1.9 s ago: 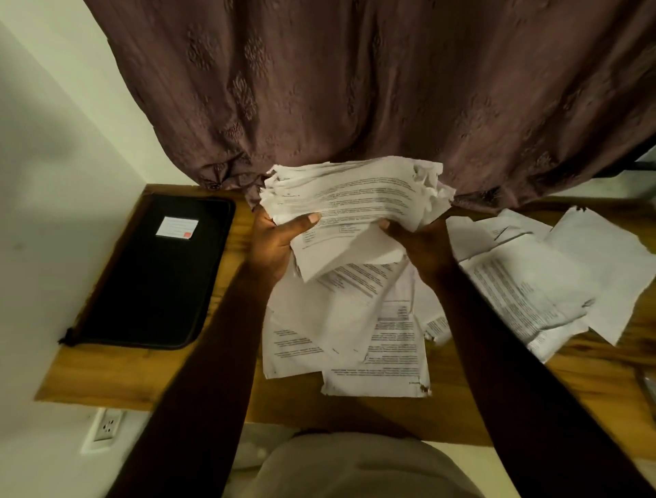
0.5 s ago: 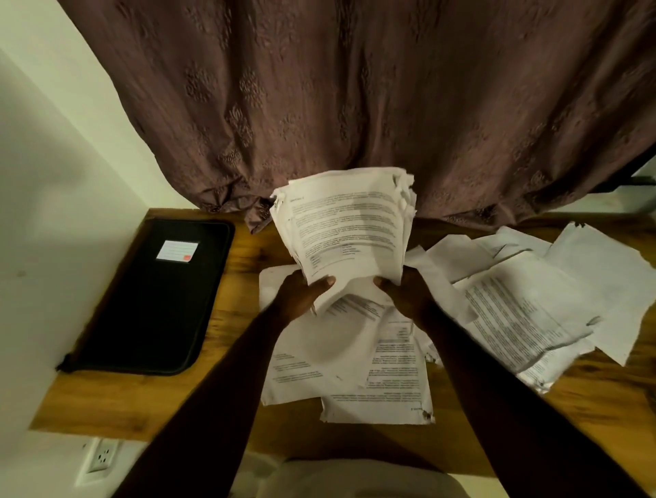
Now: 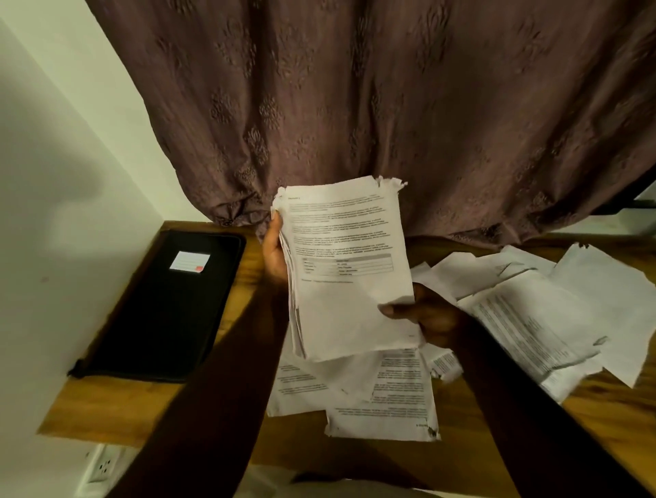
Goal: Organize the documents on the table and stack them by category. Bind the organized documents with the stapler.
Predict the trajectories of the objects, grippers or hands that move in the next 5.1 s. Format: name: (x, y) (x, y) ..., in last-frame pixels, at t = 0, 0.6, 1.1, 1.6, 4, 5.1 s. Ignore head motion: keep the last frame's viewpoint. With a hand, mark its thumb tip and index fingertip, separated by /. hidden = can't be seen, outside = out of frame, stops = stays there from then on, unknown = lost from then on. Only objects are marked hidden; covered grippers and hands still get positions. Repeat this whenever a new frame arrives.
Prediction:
thick stack of printed documents: (343, 267) (368, 261) (387, 241) (384, 258) (451, 343) (350, 362)
blue and silver stapler: outside outside outside outside (633, 347) (443, 282)
right hand: (382, 312)/(366, 287) (393, 309)/(387, 286) (408, 280)/(412, 265) (403, 295)/(409, 281) (638, 332)/(632, 321) (430, 296)/(426, 278)

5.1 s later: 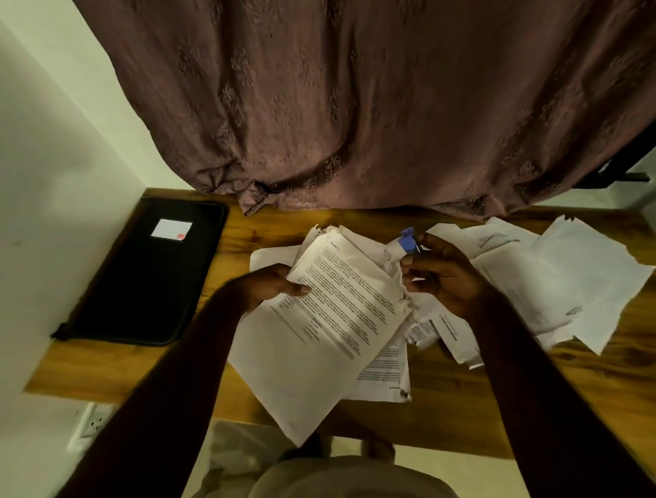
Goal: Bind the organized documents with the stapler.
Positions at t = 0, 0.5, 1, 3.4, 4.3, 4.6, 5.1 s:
thick stack of printed documents: (323, 327) (316, 332) (317, 328) (437, 317) (448, 253) (440, 253) (501, 275)
blue and silver stapler: (412, 246) (384, 244) (394, 245) (634, 398) stops
left hand: (318, 292)/(321, 284) (307, 296)/(314, 288) (305, 296)/(313, 280) (433, 293)/(432, 278) (427, 285)/(425, 270) (432, 277)/(420, 266) (498, 283)/(485, 274)
right hand: (403, 263)/(400, 245) (357, 255)/(360, 256) (368, 250)/(383, 247) (575, 317)/(567, 316) (486, 282)/(489, 275) (480, 286)/(480, 282) (559, 303)/(573, 292)

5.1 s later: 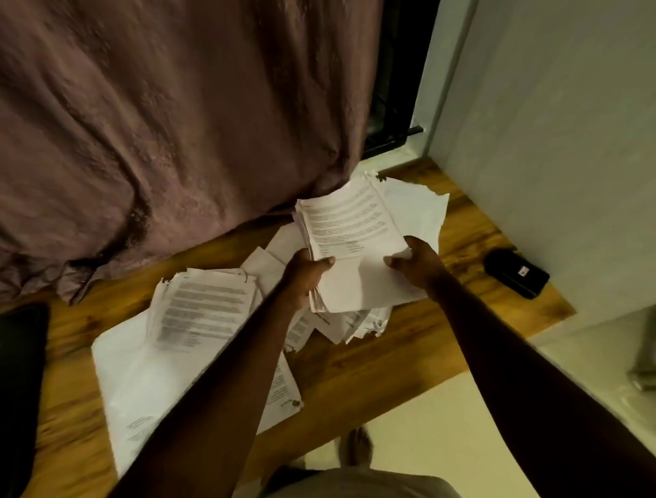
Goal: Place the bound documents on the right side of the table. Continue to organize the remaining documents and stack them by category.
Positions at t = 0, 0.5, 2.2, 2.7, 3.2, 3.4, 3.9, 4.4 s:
thick stack of printed documents: (356, 246) (435, 227) (441, 228) (444, 221) (448, 214) (434, 219) stops
small bunch of printed pages: (193, 329) (193, 329) (193, 329) (193, 329) (193, 329) (175, 328) (164, 354) (165, 359)
left hand: (335, 261)/(329, 255) (426, 226)/(417, 221) (374, 261)/(354, 262) unknown
right hand: (385, 255)/(396, 241) (465, 228)/(479, 216) (475, 225)/(486, 207) unknown

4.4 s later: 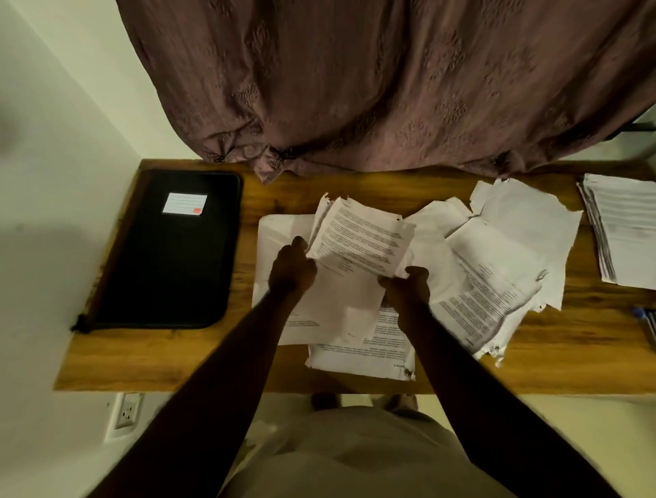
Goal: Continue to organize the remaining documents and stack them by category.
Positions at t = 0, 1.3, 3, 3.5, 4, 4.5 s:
small bunch of printed pages: (348, 265) (356, 274) (462, 268) (510, 226) (404, 248) (394, 244)
printed sheet with corner hole: hidden hidden (332, 236) (350, 264) (328, 263) (275, 237)
left hand: (315, 257)/(305, 246) (310, 255)/(301, 270) (402, 245)/(394, 221) (326, 247)/(296, 229) (313, 239)/(294, 234) (236, 221)/(222, 217)
right hand: (376, 279)/(402, 270) (391, 274)/(406, 268) (492, 271)/(494, 270) (541, 235)/(549, 233) (434, 250)/(434, 246) (424, 246)/(427, 242)

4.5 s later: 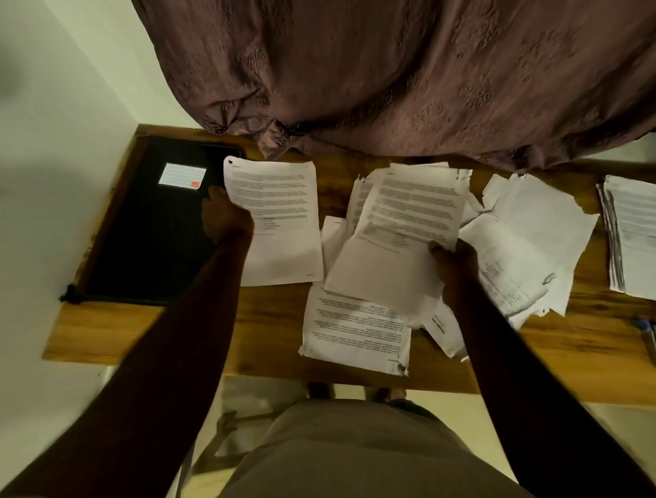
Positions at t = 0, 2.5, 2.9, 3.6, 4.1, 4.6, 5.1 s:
small bunch of printed pages: (400, 238) (356, 179) stops
printed sheet with corner hole: (275, 221) (255, 217) stops
printed sheet with worn corners: (357, 327) (371, 228) (330, 248) (331, 288) (305, 307) (302, 303) (327, 198)
creased printed sheet: (435, 249) (435, 249) (415, 263) (369, 202) (340, 260) (343, 257) (317, 272)
transcript sheet with bold title: (502, 272) (502, 272) (502, 272) (502, 272) (502, 272) (502, 272) (474, 284)
left hand: (236, 202)/(221, 196) (327, 216)/(318, 205) (300, 239)/(294, 236) (303, 224)/(310, 221) (275, 207)/(319, 207) (301, 213)/(321, 213) (292, 229)/(277, 231)
right hand: (431, 242)/(433, 239) (470, 217)/(486, 212) (432, 272)/(466, 253) (414, 238)/(399, 223) (391, 308)/(378, 292) (380, 323)/(376, 299) (483, 276)/(509, 254)

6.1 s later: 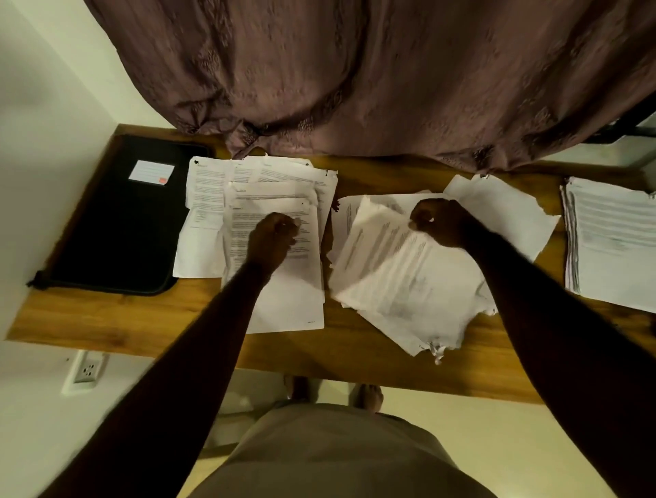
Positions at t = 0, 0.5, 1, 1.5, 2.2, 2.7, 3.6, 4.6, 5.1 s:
transcript sheet with bold title: (408, 272) (395, 230) (393, 231) (296, 233) (273, 255) (239, 268) (317, 212) (312, 257) (288, 256)
printed sheet with torn corner: (384, 204) (384, 204) (384, 204) (384, 204) (401, 225) (373, 227) (409, 191) hidden hidden
printed sheet with ragged edges: (410, 339) (410, 339) (410, 339) (410, 339) (410, 339) (410, 339) (410, 339) (443, 296) (428, 263)
left hand: (297, 220)/(294, 225) (341, 209)/(325, 202) (332, 205)/(331, 205) (233, 213)/(231, 217) (216, 239)/(214, 242) (191, 256)/(192, 260) (255, 195)/(255, 198) (254, 230)/(246, 216) (232, 234)/(226, 221)
right hand: (409, 222)/(415, 222) (432, 206)/(433, 209) (425, 216)/(425, 219) (442, 225)/(444, 217) (378, 219)/(379, 187) (354, 226)/(359, 188) (378, 132)/(377, 131) (391, 268)/(377, 237) (390, 211)/(396, 213)

